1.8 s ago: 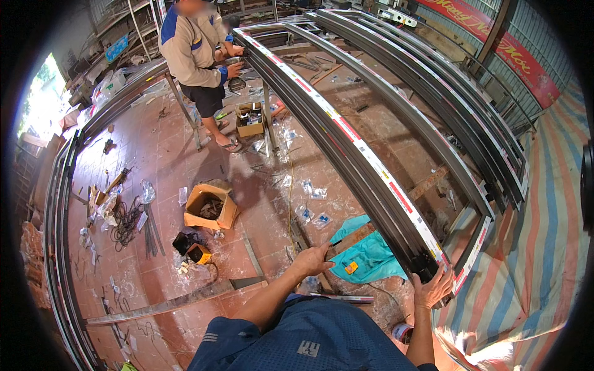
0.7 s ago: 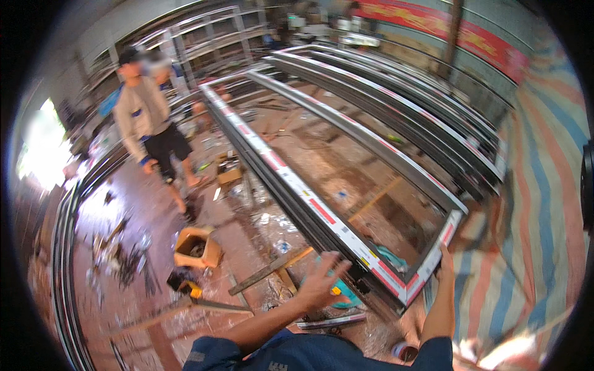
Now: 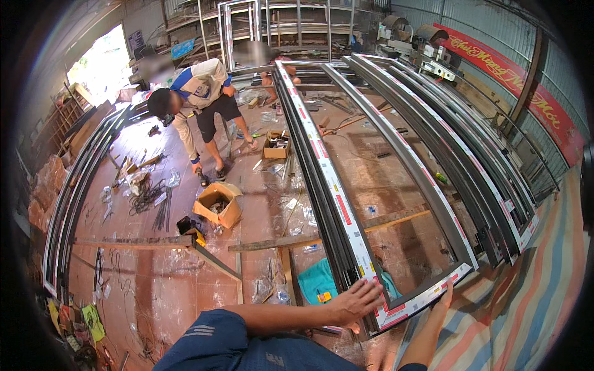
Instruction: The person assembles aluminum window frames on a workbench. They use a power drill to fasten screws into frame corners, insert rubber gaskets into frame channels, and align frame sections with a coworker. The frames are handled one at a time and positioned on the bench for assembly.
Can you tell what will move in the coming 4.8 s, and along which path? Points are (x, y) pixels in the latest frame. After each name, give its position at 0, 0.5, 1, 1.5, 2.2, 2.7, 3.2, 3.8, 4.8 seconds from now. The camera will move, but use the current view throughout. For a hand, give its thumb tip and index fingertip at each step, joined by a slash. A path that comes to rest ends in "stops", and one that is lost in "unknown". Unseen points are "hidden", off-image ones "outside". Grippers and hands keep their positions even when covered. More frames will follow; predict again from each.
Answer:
aluminum window frame with white tape, hinges and handle: (367, 176) (365, 170) (356, 165) (366, 172) (370, 159) (353, 140) (212, 190) (186, 221) (216, 207)
left hand: (354, 333)/(383, 297) (359, 338)/(395, 310) (361, 339)/(396, 308) (362, 340)/(397, 307) (359, 342)/(391, 308) (343, 333)/(359, 286) (117, 224)/(195, 232) (164, 269)/(183, 279) (193, 284)/(202, 289)
right hand: (450, 279)/(443, 277) (455, 281)/(450, 274) (453, 281)/(453, 271) (461, 271)/(456, 273) (489, 259)/(486, 254) (519, 292)/(523, 280) outside (236, 365)/(242, 363) (240, 355)/(241, 349)

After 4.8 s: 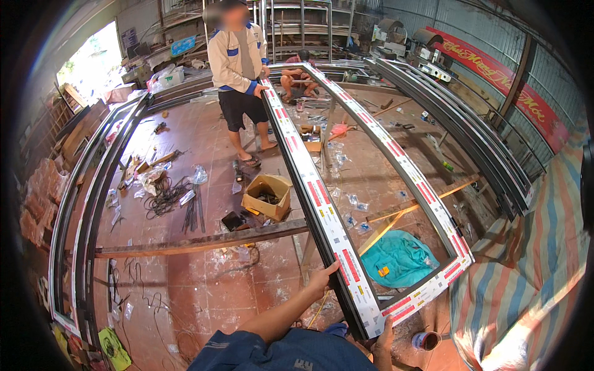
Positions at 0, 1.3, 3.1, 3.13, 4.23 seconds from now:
left hand: (338, 262)/(341, 266) (341, 265)/(325, 246) (341, 267)/(328, 247) (341, 266)/(328, 246) (337, 264)/(322, 249)

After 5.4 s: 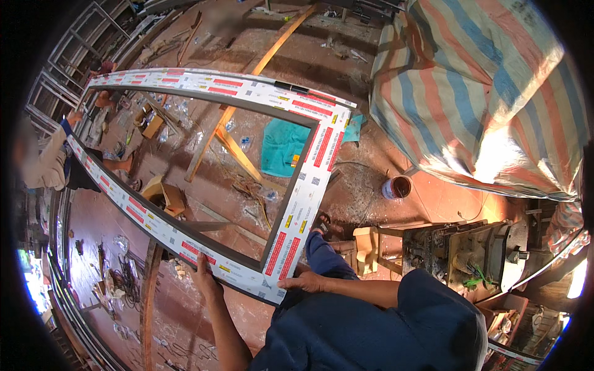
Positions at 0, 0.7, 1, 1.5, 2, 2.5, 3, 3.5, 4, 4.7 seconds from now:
aluminum window frame with white tape, hinges and handle: (190, 162) (176, 169) (177, 167) (159, 155) (163, 108) (157, 98) stops
left hand: (199, 255)/(190, 248) (190, 259)/(187, 256) (188, 226)/(182, 234) (196, 221)/(190, 232) (273, 80)/(264, 88) (358, 49)/(350, 54) (363, 52)/(355, 62) (344, 10)/(346, 17) (322, 20)/(325, 28) outside/(338, 4)
right hand: (280, 284)/(275, 278) (339, 235)/(338, 242) (375, 187)/(372, 199) (379, 87)/(375, 94) (403, 1)/(405, 4) (397, 4)/(395, 6) (397, 2)/(394, 4) (396, 18)/(388, 23) (401, 7)/(380, 9) outside

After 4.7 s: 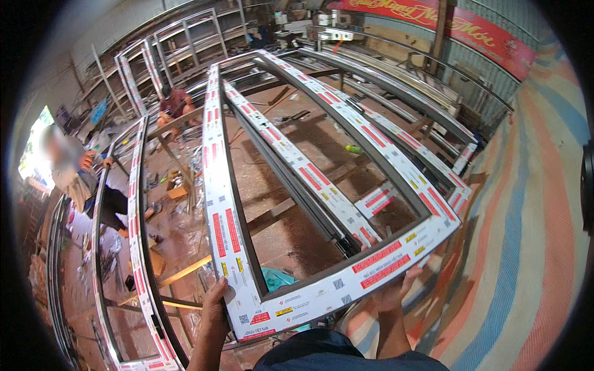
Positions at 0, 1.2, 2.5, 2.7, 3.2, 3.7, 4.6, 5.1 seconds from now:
aluminum window frame with white tape: (302, 172) (362, 117) (363, 103) (378, 92) (396, 107) (393, 111) (376, 108) (334, 131)
aluminum window frame with white tape and black hinges: (353, 162) (353, 162) (353, 162) (353, 162) (354, 144) (324, 172) (247, 175) (237, 182)
left hand: (222, 279)/(236, 276) (336, 169)/(345, 170) (380, 142)/(383, 146) (382, 218)/(368, 216) (399, 283)/(376, 270) (347, 305)/(312, 288) (258, 313)/(235, 300) (191, 269)/(218, 266)
right hand: (424, 269)/(401, 235) (472, 178)/(470, 178) (420, 206)/(416, 169) (429, 202)/(421, 166) (446, 184)/(436, 151) (453, 170)/(446, 137) (434, 200)/(432, 171) (386, 236)/(389, 231)

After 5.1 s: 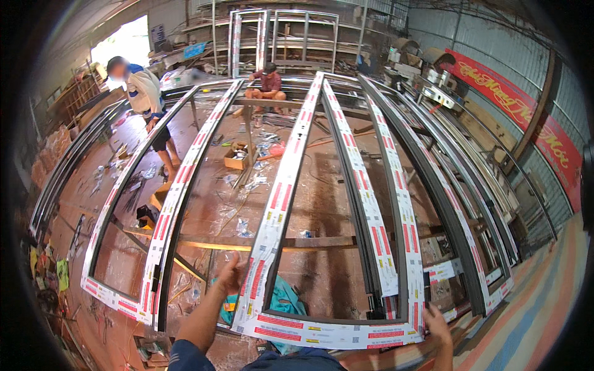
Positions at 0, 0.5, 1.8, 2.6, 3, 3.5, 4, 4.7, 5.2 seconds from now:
aluminum window frame with white tape and black hinges: (339, 204) (327, 192) (301, 206) (271, 230) (253, 238) (251, 236) (271, 232) (264, 244) (232, 245)
left hand: (233, 251)/(259, 262) (223, 234)/(259, 242) (192, 269)/(226, 273) (142, 254)/(186, 263) (145, 277)/(183, 279) (164, 288)/(198, 292) (186, 295)/(196, 296) (214, 307)/(215, 313) (220, 301)/(235, 309)
right hand: (422, 312)/(424, 308) (395, 316)/(405, 315) (383, 333)/(391, 338) (355, 351)/(355, 355) (354, 349)/(359, 354) (361, 350)/(373, 353) (364, 356)/(364, 350) (403, 352)/(393, 340) outside/(292, 357)

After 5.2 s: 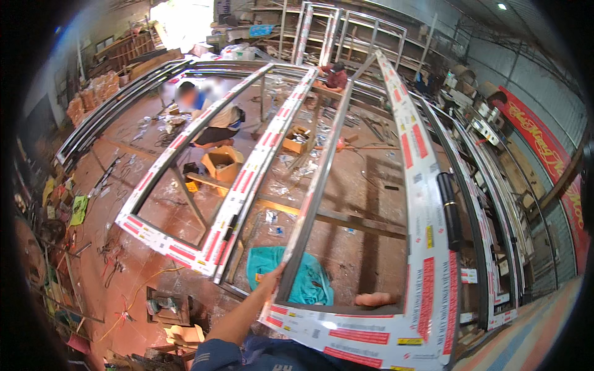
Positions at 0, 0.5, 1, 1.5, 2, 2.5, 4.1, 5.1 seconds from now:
aluminum window frame with white tape, hinges and handle: (221, 158) (221, 158) (221, 158) (221, 158) (221, 158) (221, 158) (220, 178) (256, 163)
aluminum window frame with white tape and black hinges: (367, 199) (294, 173) (242, 176) (206, 170) (202, 153) (206, 164) (263, 176) (194, 131)
left hand: (283, 264)/(294, 275) (264, 237)/(281, 222) (157, 134)/(183, 152) (132, 143)/(173, 141) (129, 152)/(160, 155) (138, 192)/(154, 204) (135, 232)/(144, 232) (98, 219)/(101, 218)
right hand: (424, 309)/(400, 297) (288, 277)/(278, 270) (290, 265)/(305, 260) (273, 265)/(284, 260) (269, 261)/(290, 254) (275, 269)/(299, 258) (255, 239)/(282, 243) (171, 161)/(180, 161)

